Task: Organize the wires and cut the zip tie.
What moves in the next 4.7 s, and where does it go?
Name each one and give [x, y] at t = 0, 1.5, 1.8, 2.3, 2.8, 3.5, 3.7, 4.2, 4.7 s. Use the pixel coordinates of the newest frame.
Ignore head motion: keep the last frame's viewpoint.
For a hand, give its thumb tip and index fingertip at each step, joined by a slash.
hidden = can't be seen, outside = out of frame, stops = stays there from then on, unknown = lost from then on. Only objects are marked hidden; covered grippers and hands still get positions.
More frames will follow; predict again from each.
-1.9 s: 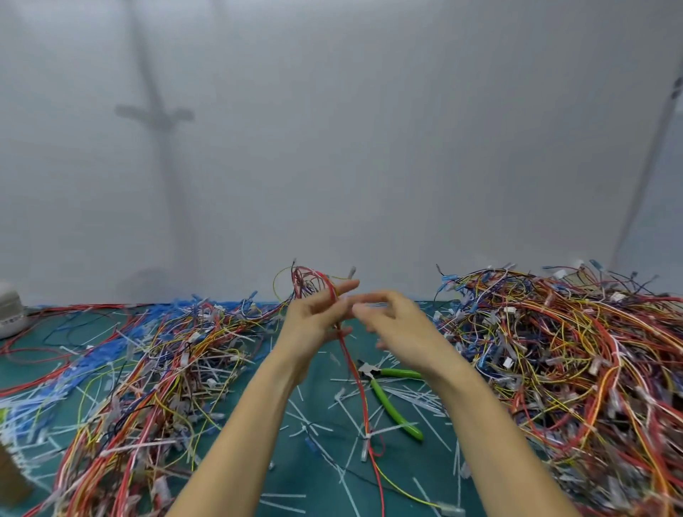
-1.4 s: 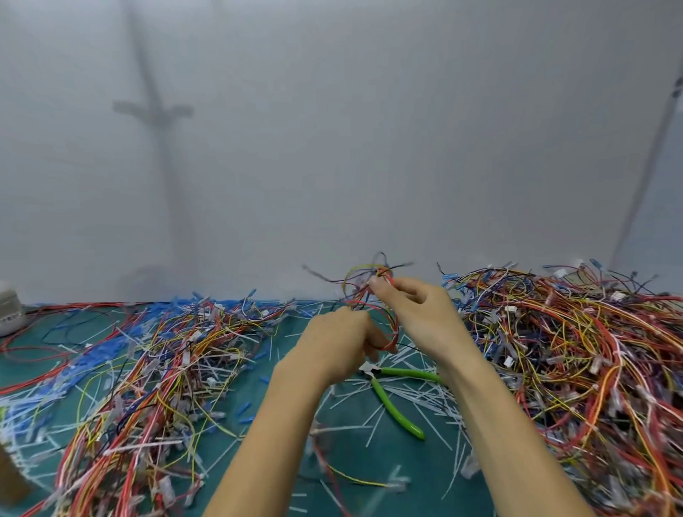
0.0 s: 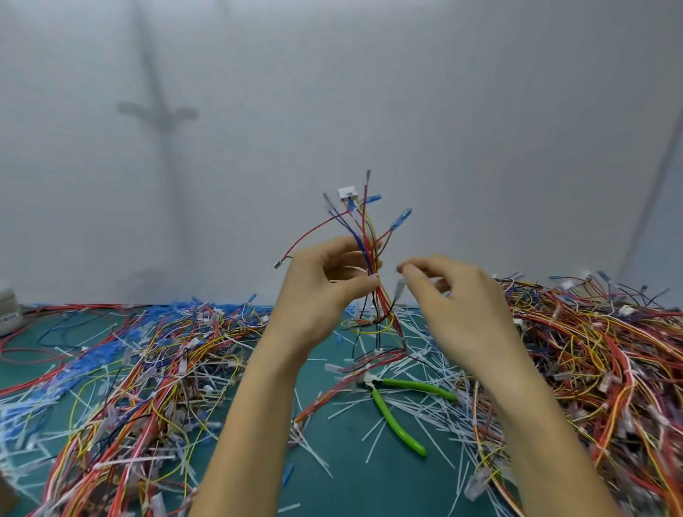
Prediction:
multicolored wire harness: [374, 279] [370, 264] [350, 250] [381, 278] [377, 280] [328, 260] [328, 256] [379, 281] [336, 288]
left hand: [376, 281]/[382, 247] [369, 244]/[340, 220] [339, 224]/[331, 217] [359, 265]/[380, 261] [351, 259]/[371, 262] [337, 247]/[329, 230] [331, 233]/[328, 226] [391, 322]/[393, 263] [336, 259]/[314, 227]
right hand: [404, 266]/[392, 273] [373, 276]/[375, 252] [370, 296]/[359, 290] [408, 261]/[390, 258] [399, 257]/[386, 251] [353, 320]/[342, 294] [345, 310]/[341, 300] [382, 260]/[374, 250] [342, 305]/[345, 316]

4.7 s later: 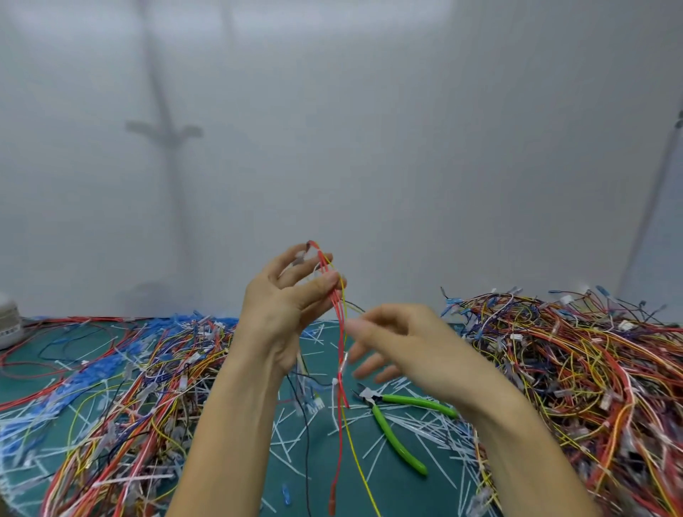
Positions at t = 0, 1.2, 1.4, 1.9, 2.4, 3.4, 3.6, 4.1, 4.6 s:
multicolored wire harness: [336, 304] [348, 264] [349, 262] [302, 314] [391, 291] [346, 281] [350, 275] [388, 282] [388, 277]
left hand: [336, 276]/[315, 244] [277, 256]/[285, 273] [275, 268]/[296, 275] [305, 278]/[325, 282] [370, 348]/[416, 363] [356, 262]/[356, 264] [358, 279]/[345, 271] [366, 283]/[380, 273] [375, 272]/[382, 266]
right hand: [343, 322]/[346, 333] [368, 281]/[356, 282] [365, 284]/[351, 286] [347, 335]/[356, 293] [391, 277]/[380, 282] [356, 337]/[332, 314] [402, 302]/[370, 275] [385, 274]/[387, 266] [396, 280]/[385, 264]

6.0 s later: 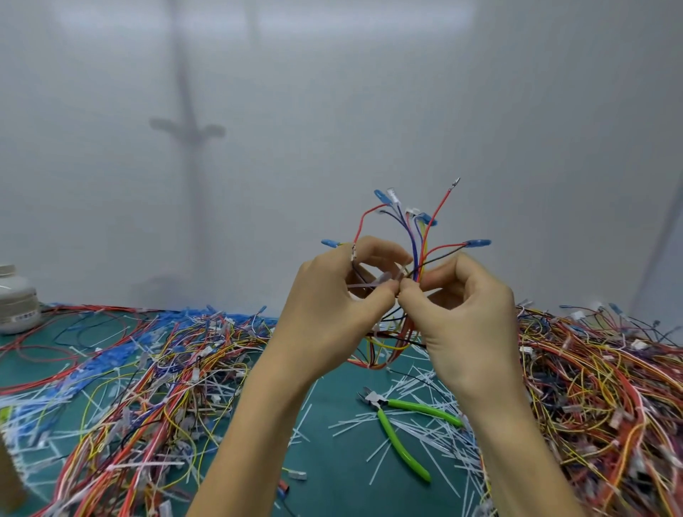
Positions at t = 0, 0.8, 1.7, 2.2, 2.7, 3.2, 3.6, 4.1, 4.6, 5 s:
multicolored wire harness: [411, 282] [398, 285] [366, 296] [339, 291] [333, 286] [334, 285] [327, 284] [340, 294] [353, 281] [343, 277]
green-handled wire cutters: [403, 422] [403, 422] [403, 422] [403, 422] [399, 425] [395, 423] [401, 323] [399, 292] [403, 302] [414, 288]
left hand: [393, 280]/[410, 262] [396, 279]/[395, 267] [379, 301]/[376, 289] [339, 280]/[344, 271] [330, 270]/[337, 262] [332, 269]/[338, 261] [322, 263]/[331, 256] [338, 281]/[349, 276] [355, 268]/[360, 260] [343, 264]/[353, 252]
right hand: [396, 277]/[415, 280] [400, 279]/[390, 269] [394, 292]/[390, 292] [382, 386]/[402, 384] [398, 427]/[400, 409] [391, 412]/[397, 408] [424, 325]/[417, 342] [408, 296]/[399, 308] [405, 293]/[400, 303] [414, 290]/[396, 285]

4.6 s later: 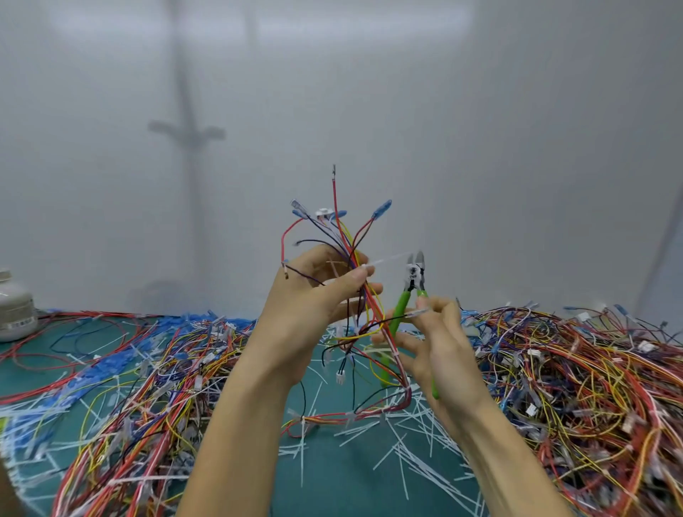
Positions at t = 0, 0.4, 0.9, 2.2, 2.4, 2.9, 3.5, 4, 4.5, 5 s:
multicolored wire harness: [361, 286] [350, 281] [347, 279] [351, 293] [347, 290] [392, 320] [406, 307] [427, 299] [412, 294] [422, 297]
green-handled wire cutters: [413, 306] [426, 291] [409, 313] [391, 316] [405, 309] [453, 282] [475, 277] [522, 266] [498, 265] [505, 269]
left hand: [362, 272]/[367, 264] [350, 268]/[361, 256] [343, 264]/[352, 246] [354, 275]/[357, 260] [345, 270]/[348, 257] [382, 296]/[375, 268] [403, 328]/[380, 244] [384, 250]/[365, 265] [416, 296]/[400, 297] [420, 290]/[412, 271]
right hand: [413, 296]/[408, 307] [424, 294]/[404, 289] [405, 307]/[390, 317] [385, 311]/[382, 343] [396, 297]/[381, 317] [399, 302]/[407, 288] [405, 294]/[408, 286] [450, 278]/[447, 257] [418, 286]/[430, 260] [428, 281]/[443, 259]

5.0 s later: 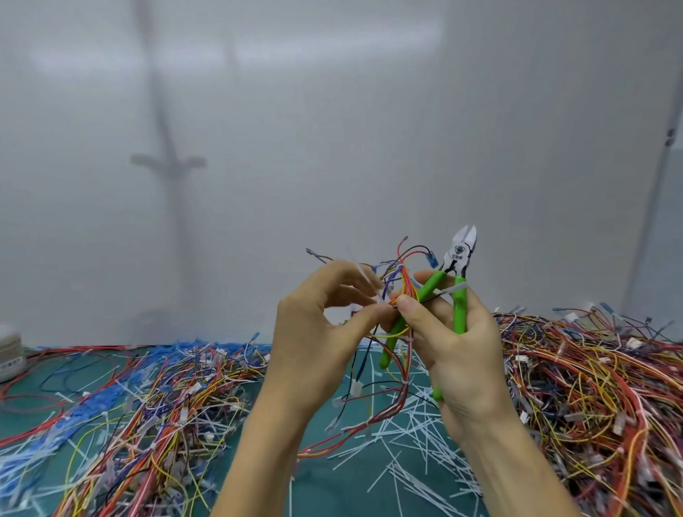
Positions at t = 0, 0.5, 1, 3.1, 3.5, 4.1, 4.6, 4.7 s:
multicolored wire harness: [395, 314] [382, 321] [372, 332] [362, 308] [357, 309] [350, 332] [363, 345] [364, 345]
green-handled wire cutters: [444, 293] [436, 293] [492, 240] [392, 361] [391, 361] [422, 312] [412, 319] [413, 317]
left hand: [392, 308]/[382, 290] [369, 311]/[362, 301] [351, 304]/[346, 295] [333, 308]/[340, 276] [334, 306]/[334, 266] [332, 302]/[314, 281] [343, 317]/[337, 296] [347, 322]/[337, 295]
right hand: [401, 298]/[414, 276] [417, 272]/[407, 282] [509, 247]/[460, 239] [371, 322]/[342, 360] [369, 318]/[341, 362] [383, 315]/[393, 311] [367, 334]/[383, 318] [369, 332]/[385, 316]

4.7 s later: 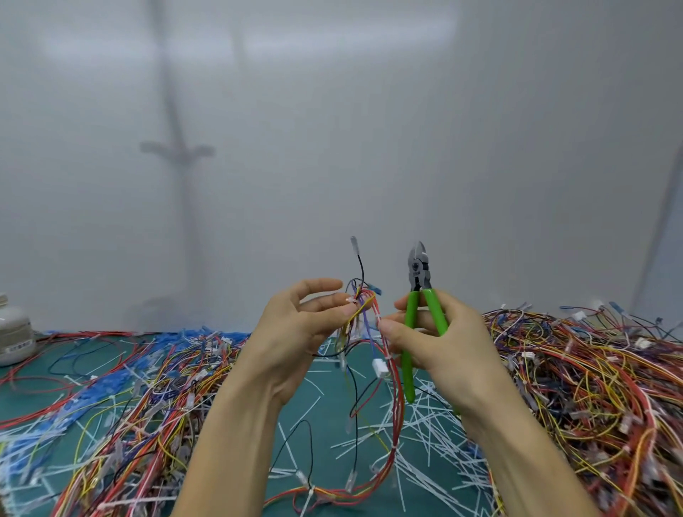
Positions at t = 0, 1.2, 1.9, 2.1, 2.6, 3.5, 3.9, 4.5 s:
multicolored wire harness: [371, 336] [348, 334] [348, 330] [344, 325] [340, 327] [344, 329] [352, 329] [382, 331]
green-handled wire cutters: [422, 309] [409, 306] [392, 318] [387, 324] [378, 344] [378, 336] [402, 319] [447, 298]
left hand: [354, 313]/[345, 286] [355, 310]/[336, 309] [354, 304]/[334, 303] [345, 299]/[328, 298] [335, 291]/[328, 287] [343, 297]/[337, 294] [327, 278]/[331, 290] [301, 306]/[312, 323]
right hand: [376, 323]/[393, 308] [382, 296]/[385, 311] [360, 322]/[364, 325] [371, 298]/[366, 329] [376, 313]/[374, 355] [375, 311]/[383, 357] [362, 317]/[384, 332] [405, 299]/[418, 301]

